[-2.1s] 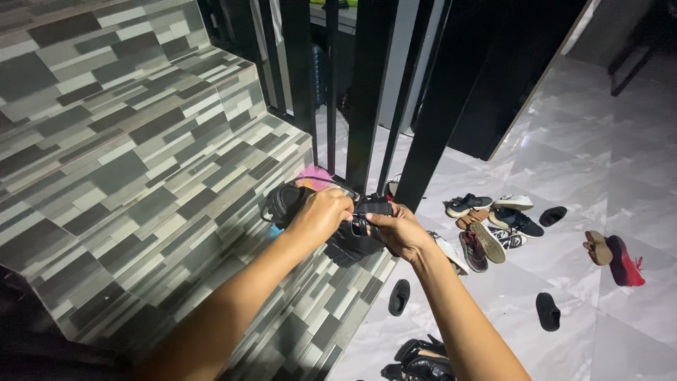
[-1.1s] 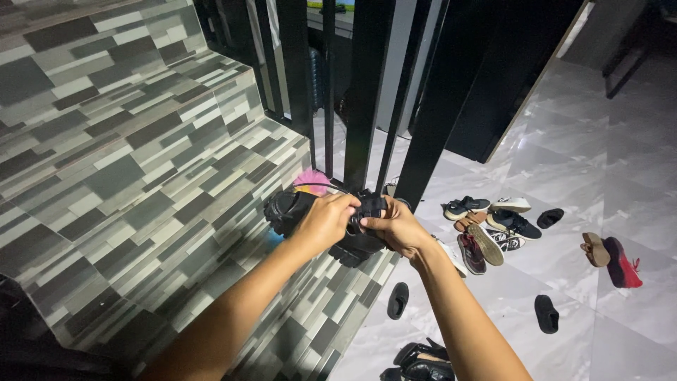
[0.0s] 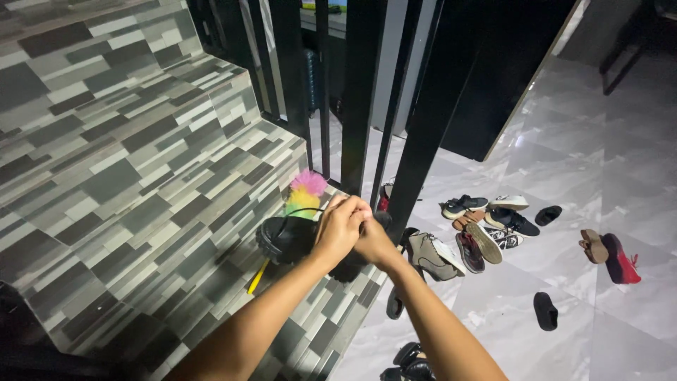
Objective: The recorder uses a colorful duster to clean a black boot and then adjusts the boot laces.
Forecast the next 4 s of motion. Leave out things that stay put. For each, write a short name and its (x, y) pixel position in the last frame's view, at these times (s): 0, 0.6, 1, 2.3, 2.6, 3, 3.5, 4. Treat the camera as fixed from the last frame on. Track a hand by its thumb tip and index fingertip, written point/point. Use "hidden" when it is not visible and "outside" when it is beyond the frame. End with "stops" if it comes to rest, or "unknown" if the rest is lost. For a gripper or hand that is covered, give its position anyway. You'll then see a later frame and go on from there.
black open-toe lace-up boot: (312, 241) (342, 257) (328, 247) (327, 250) (326, 252) (326, 250) (323, 253) (319, 260)
left hand: (363, 212)/(365, 212) (262, 75)/(263, 79) (197, 75)/(202, 77) (329, 224)/(325, 222) (329, 223)/(326, 220) (330, 218)/(325, 215) (337, 215)/(336, 210) (321, 199)/(325, 201)
right hand: (345, 234)/(344, 208) (352, 256)/(375, 229) (353, 255)/(359, 231) (352, 225)/(349, 226) (348, 224)/(343, 224) (344, 225)/(344, 225) (341, 223)/(338, 222) (328, 227)/(333, 218)

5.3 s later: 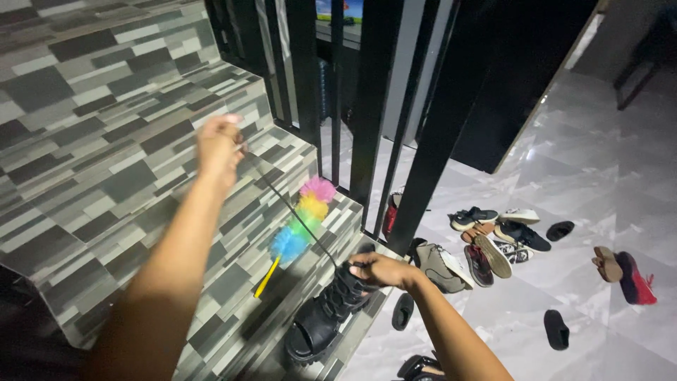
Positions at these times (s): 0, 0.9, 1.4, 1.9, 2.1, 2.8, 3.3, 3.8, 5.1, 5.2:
black open-toe lace-up boot: (333, 307) (323, 282) (354, 253) (366, 229) (358, 233) (332, 265) (342, 265) (344, 261) (321, 253) (318, 252)
left hand: (235, 121)/(237, 120) (336, 242)/(336, 239) (306, 214)/(294, 213) (234, 125)/(233, 124) (211, 107)/(209, 106) (335, 206)/(338, 204) (353, 246)/(353, 242) (353, 242)/(352, 239) (358, 241)/(359, 239) (366, 234)/(364, 236)
right hand: (350, 271)/(345, 274) (360, 250)/(352, 252) (389, 224)/(383, 230) (407, 202)/(398, 206) (400, 203)/(391, 208) (370, 224)/(362, 230) (371, 219)/(365, 226) (371, 218)/(363, 225) (367, 218)/(358, 225) (369, 220)/(358, 224)

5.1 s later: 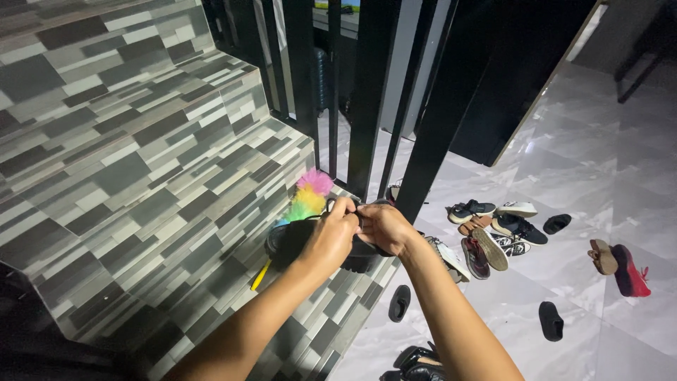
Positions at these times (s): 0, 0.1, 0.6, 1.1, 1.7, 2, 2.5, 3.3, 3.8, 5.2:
black open-toe lace-up boot: (315, 241) (312, 240) (324, 261) (338, 258) (325, 287) (321, 260) (328, 276) (319, 260) (300, 250) (298, 246)
left hand: (352, 229)/(352, 227) (360, 222)/(358, 224) (357, 192)/(355, 192) (374, 185)/(373, 188) (354, 75)/(359, 74) (335, 178)/(325, 192) (338, 209)/(340, 215) (305, 186)/(313, 183) (309, 184)/(313, 180) (298, 168)/(298, 169)
right hand: (361, 206)/(352, 213) (363, 208)/(352, 213) (352, 202)/(342, 216) (342, 241)/(348, 223) (356, 274)/(349, 271) (355, 253)/(352, 252) (364, 252)/(359, 252) (334, 206)/(333, 199) (295, 159)/(286, 152) (322, 192)/(320, 200)

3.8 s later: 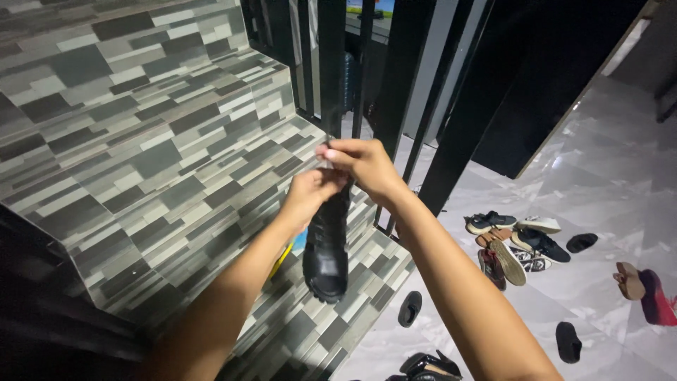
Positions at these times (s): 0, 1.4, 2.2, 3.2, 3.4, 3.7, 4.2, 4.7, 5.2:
black open-toe lace-up boot: (327, 243) (325, 240) (329, 232) (370, 208) (387, 218) (389, 235) (370, 225) (368, 231) (385, 223)
left hand: (340, 180)/(344, 177) (332, 165)/(331, 165) (335, 164)/(326, 155) (312, 155)/(314, 161) (326, 173)/(328, 179) (397, 198)/(383, 153) (377, 192)/(367, 174) (370, 190)/(368, 168) (347, 179)/(343, 178)
right hand: (330, 155)/(322, 148) (355, 188)/(350, 197) (335, 165)/(329, 169) (416, 97)/(412, 113) (414, 96)/(411, 115) (413, 108)/(409, 128) (417, 172)/(420, 149) (383, 183)/(385, 172) (401, 179)/(399, 171)

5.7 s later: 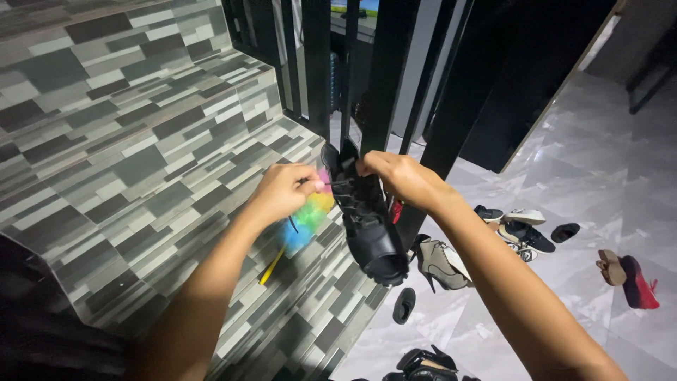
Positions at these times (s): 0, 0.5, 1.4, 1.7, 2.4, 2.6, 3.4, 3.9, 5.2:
black open-toe lace-up boot: (366, 217) (325, 254) (255, 266) (248, 286) (247, 274) (242, 272) stops
left hand: (321, 184)/(321, 183) (320, 215)/(317, 220) (244, 261)/(248, 259) (240, 279)/(245, 281) (224, 273)/(233, 284) (221, 268)/(233, 265) (242, 267)/(241, 262) (238, 264)/(241, 263) (228, 265)/(228, 262)
right hand: (388, 179)/(365, 169) (343, 204)/(328, 195) (280, 244)/(275, 243) (274, 263)/(266, 262) (259, 248)/(266, 251) (258, 245)/(257, 250) (237, 259)/(235, 259) (236, 259)/(232, 255) (233, 261)/(233, 252)

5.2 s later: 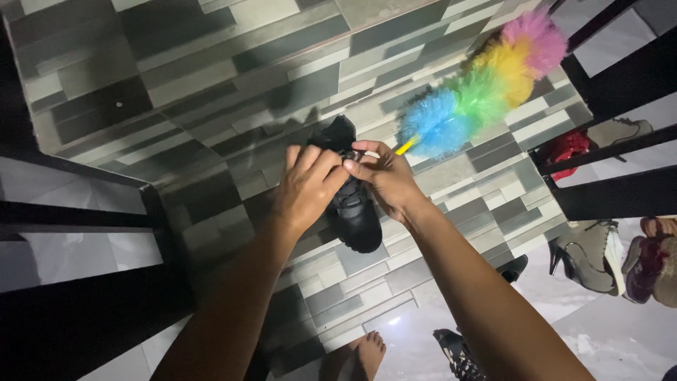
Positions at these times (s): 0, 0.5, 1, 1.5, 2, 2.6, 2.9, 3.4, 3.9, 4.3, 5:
black open-toe lace-up boot: (350, 194) (346, 186) (347, 194) (298, 150) (103, 9) (16, 30) outside hidden hidden hidden hidden
left hand: (343, 174)/(346, 169) (323, 192)/(309, 196) (351, 187)/(334, 150) (284, 111)/(267, 86) outside outside (189, 20)/(192, 15) (485, 155)/(486, 146) (649, 310)/(647, 301) outside outside
right hand: (348, 165)/(351, 146) (376, 152)/(398, 154) (384, 187)/(393, 179) (324, 201)/(333, 161) (163, 107)/(178, 63) (167, 107)/(152, 97) (315, 96)/(323, 71) (648, 283)/(643, 259) outside outside outside

